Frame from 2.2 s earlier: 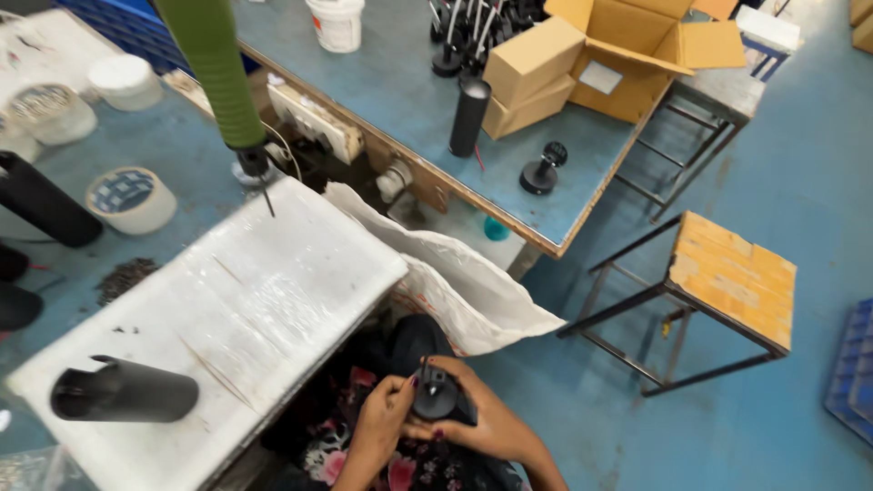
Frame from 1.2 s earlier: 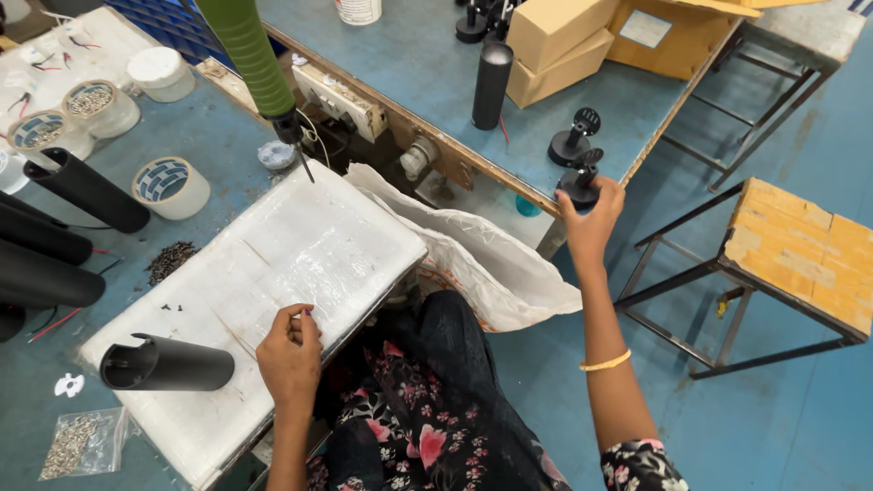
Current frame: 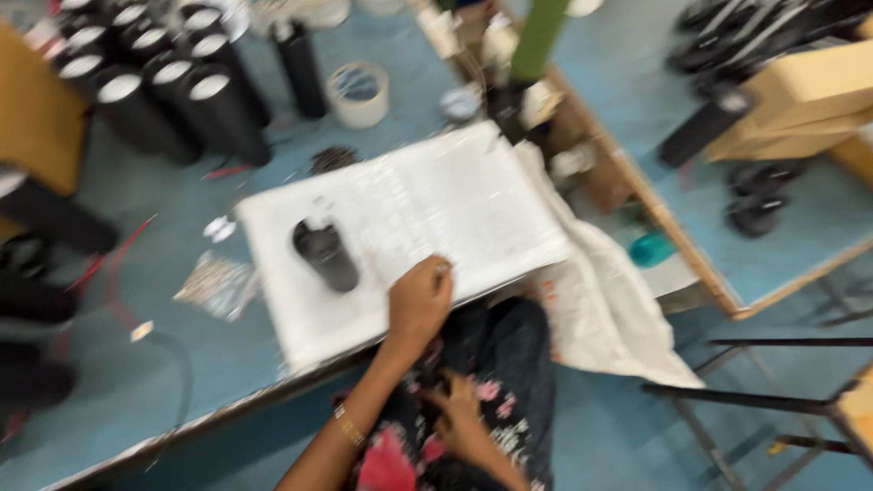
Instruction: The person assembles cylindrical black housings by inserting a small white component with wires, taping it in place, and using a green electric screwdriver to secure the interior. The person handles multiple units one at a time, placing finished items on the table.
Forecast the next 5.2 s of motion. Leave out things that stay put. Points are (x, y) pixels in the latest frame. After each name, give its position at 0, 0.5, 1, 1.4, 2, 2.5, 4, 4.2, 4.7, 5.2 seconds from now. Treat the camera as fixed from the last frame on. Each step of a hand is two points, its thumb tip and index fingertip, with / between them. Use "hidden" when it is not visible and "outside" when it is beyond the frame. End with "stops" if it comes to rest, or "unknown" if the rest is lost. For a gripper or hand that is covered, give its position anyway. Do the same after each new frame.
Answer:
black cylindrical housing: (326, 255) (326, 255) (326, 255) (313, 263) (314, 270) (328, 314) (227, 278) stops
white LED chip with red and black wires: (142, 330) (142, 330) (142, 330) (142, 330) (142, 330) (142, 330) (145, 332) (142, 325) (128, 313) (267, 365)
left hand: (450, 274)/(449, 267) (388, 471)/(440, 443) (354, 409)/(353, 355) (335, 250)/(325, 215) (303, 236)/(334, 228) (380, 352)/(344, 255) (154, 332)/(130, 334) (149, 326)/(134, 328) (120, 316)/(123, 304) (245, 399)/(260, 378)
right hand: (444, 418)/(427, 390) (449, 420)/(437, 419) (443, 372)/(441, 368) (399, 351)/(391, 338) (375, 309)/(374, 294) (382, 307)/(376, 289) (435, 304)/(456, 253) (480, 307)/(507, 263) (471, 308)/(493, 274) (369, 386)/(365, 344)

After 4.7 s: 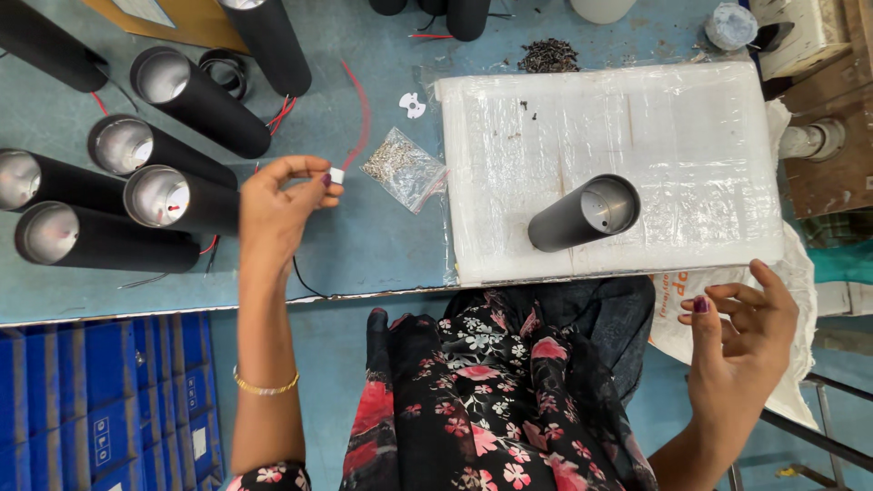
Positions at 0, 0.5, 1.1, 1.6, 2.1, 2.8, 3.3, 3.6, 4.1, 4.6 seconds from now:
white LED chip with red and black wires: (336, 176) (539, 311) (567, 303) (573, 304) (692, 167) (603, 276) (600, 265) (598, 264) (604, 258) (619, 267)
left hand: (328, 177)/(330, 164) (500, 331)/(529, 320) (479, 297)/(508, 282) (471, 272)/(473, 257) (595, 194)/(590, 186) (568, 283)/(581, 267) (584, 281)/(599, 247) (583, 273)/(591, 254) (581, 278)/(594, 248) (595, 279)/(613, 245)
right hand: (701, 298)/(749, 273) (605, 355)/(620, 314) (623, 323)/(640, 318) (608, 338)/(610, 324) (716, 241)/(714, 221) (656, 317)/(661, 296) (647, 312)/(653, 290) (647, 313)/(653, 292) (653, 302)/(658, 283) (657, 298)/(667, 279)

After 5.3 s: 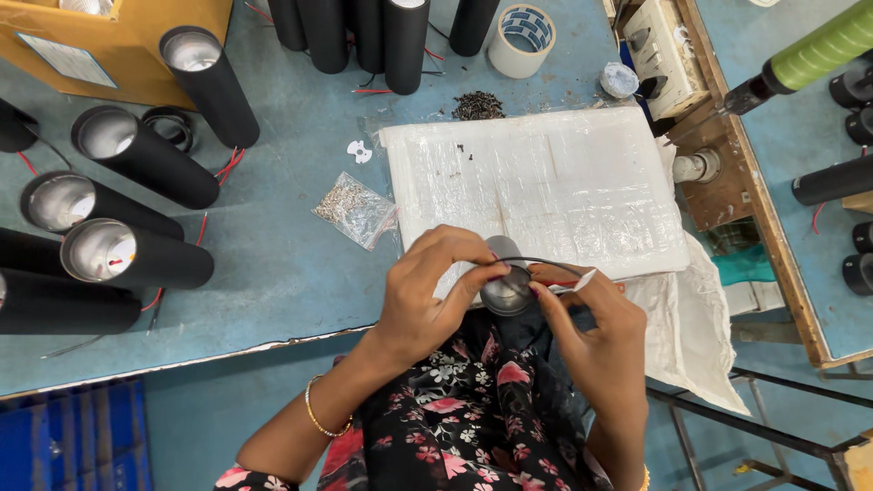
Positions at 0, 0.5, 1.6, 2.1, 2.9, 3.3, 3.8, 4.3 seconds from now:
black cylindrical housing: (506, 278) (511, 262) (557, 254) (557, 254) (557, 254) (557, 254) (519, 235) (510, 231)
white LED chip with red and black wires: (584, 280) (620, 286) (540, 300) (509, 241) (540, 198) (533, 212) stops
left hand: (493, 271)/(486, 260) (536, 288)/(530, 271) (519, 282)/(525, 265) (498, 239)/(499, 226) (515, 202)/(518, 194) (520, 218)/(524, 203) (515, 210)/(513, 210) (514, 220)/(513, 211)
right hand: (538, 291)/(543, 273) (537, 274)/(545, 257) (543, 270)/(551, 260) (536, 238)/(539, 225) (545, 214)/(554, 201) (552, 216)/(559, 207) (495, 262)/(515, 189) (552, 219)/(545, 203)

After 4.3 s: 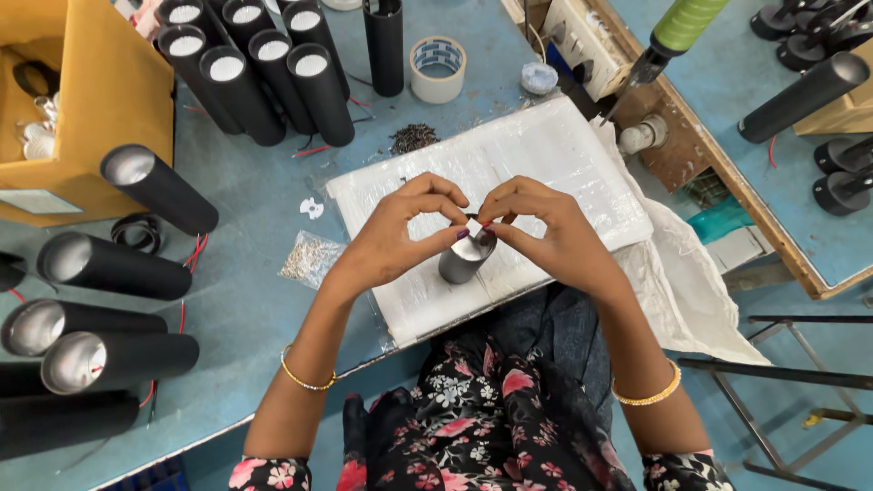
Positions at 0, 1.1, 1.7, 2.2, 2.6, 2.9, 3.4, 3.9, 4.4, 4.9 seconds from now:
thin white applicator strip: hidden hidden hidden (554, 76) (555, 75) (554, 76) (520, 96) (503, 235) (498, 236) (496, 244)
left hand: (458, 239)/(457, 231) (455, 243)/(464, 238) (457, 246)/(462, 240) (458, 246)/(465, 241) (459, 246)/(464, 240) (460, 247)/(465, 242) (460, 236)/(469, 230) stops
right hand: (494, 229)/(484, 216) (556, 58)/(554, 54) (551, 76)/(542, 75) (562, 63)/(560, 63) (561, 60)/(560, 59) (554, 69)/(552, 69) (544, 95)/(535, 94) (529, 251)/(531, 237) (514, 253)/(518, 246) (517, 266)/(513, 253)

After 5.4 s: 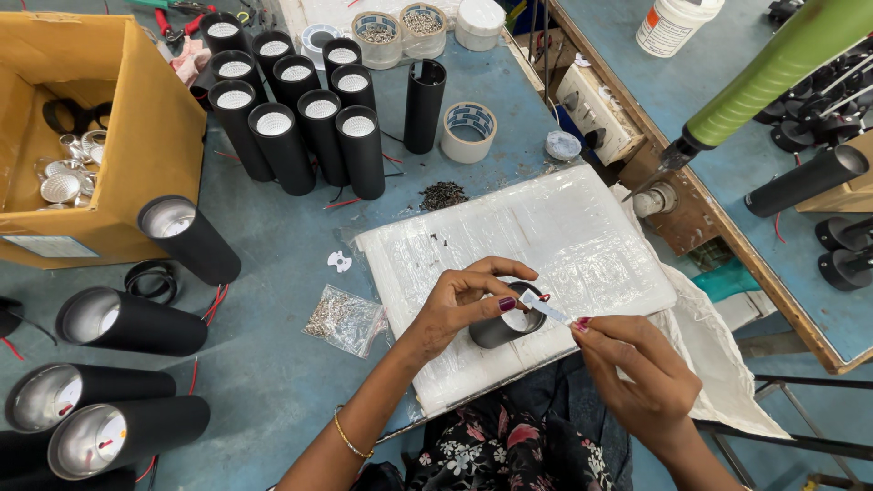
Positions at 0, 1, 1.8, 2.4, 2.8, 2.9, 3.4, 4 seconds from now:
white LED chip with red and black wires: (529, 299) (528, 296) (527, 297) (527, 300) (522, 297) (523, 295) (520, 303) (506, 295)
thin white applicator strip: (552, 312) (584, 159) (561, 152) hidden hidden hidden hidden hidden
left hand: (506, 309)/(519, 303) (503, 305)/(517, 301) (507, 308)/(517, 302) (504, 310)/(516, 303) (497, 308)/(513, 294) (495, 306)/(513, 291) (512, 311)/(516, 295) (502, 308)/(511, 287)
right hand: (578, 336)/(583, 327) (601, 179)/(605, 170) (562, 166)/(558, 152) (544, 309)/(538, 300) (540, 307)/(538, 297) (541, 306)/(539, 295) (543, 320)/(538, 305) (537, 303)/(532, 290)

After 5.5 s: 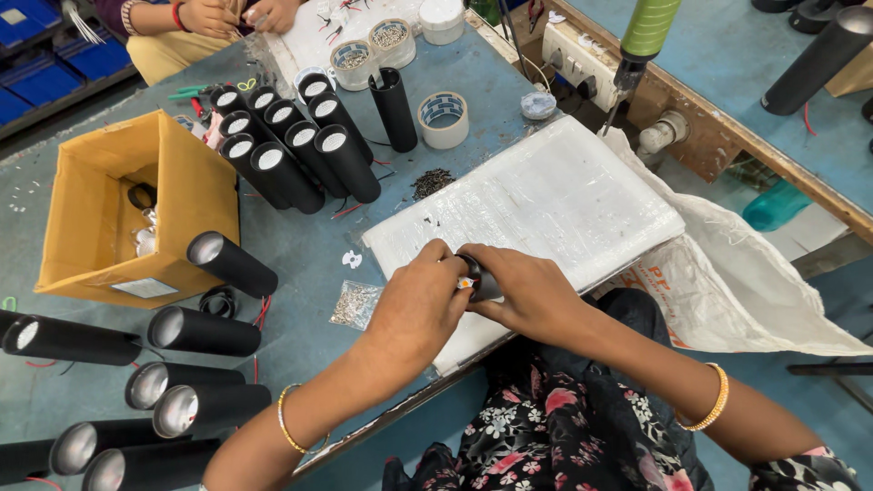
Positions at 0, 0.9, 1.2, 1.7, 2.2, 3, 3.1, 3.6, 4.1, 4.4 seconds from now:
black cylindrical housing: (480, 278) (505, 301) (517, 310) (564, 356) (577, 351) (596, 344) (597, 341) (595, 347) (596, 338) (604, 332)
left hand: (466, 294)/(465, 278) (475, 322)/(479, 309) (487, 330)/(486, 319) (503, 379)/(507, 360) (538, 384)/(531, 351) (532, 358)/(530, 334) (538, 345)/(534, 325) (546, 350)/(545, 334) (554, 342)/(557, 322) (553, 335)/(561, 316)
right hand: (470, 308)/(465, 251) (491, 326)/(476, 266) (500, 337)/(483, 277) (552, 381)/(533, 307) (585, 379)/(565, 322) (578, 363)/(563, 294) (577, 359)/(563, 295) (577, 358)/(562, 293) (579, 351)/(570, 293) (576, 354)/(572, 283)

